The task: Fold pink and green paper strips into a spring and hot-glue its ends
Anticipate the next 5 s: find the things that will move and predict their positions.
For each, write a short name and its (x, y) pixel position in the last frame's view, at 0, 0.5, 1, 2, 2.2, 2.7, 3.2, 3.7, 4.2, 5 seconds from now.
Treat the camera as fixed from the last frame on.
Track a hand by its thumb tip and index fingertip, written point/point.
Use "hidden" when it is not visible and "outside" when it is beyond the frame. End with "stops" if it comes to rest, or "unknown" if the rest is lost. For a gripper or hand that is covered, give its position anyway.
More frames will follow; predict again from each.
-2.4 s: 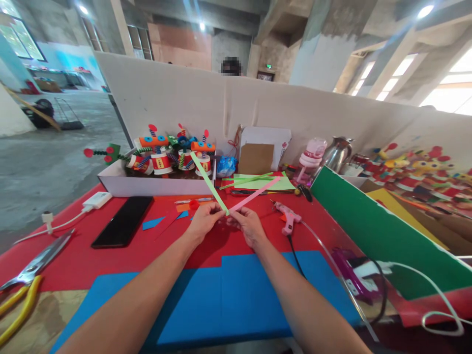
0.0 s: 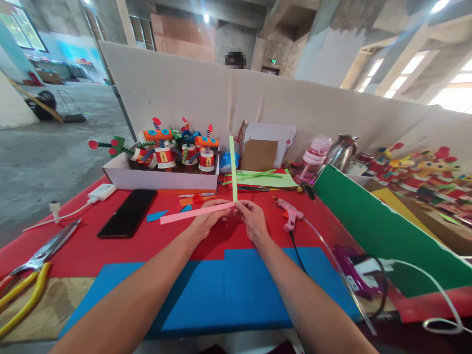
right hand: (236, 202)/(236, 203) (234, 203)/(233, 205) (231, 206)/(232, 206) (227, 207)/(232, 210) (231, 206)/(236, 208) (230, 207)/(233, 208) (232, 204)/(235, 206) stops

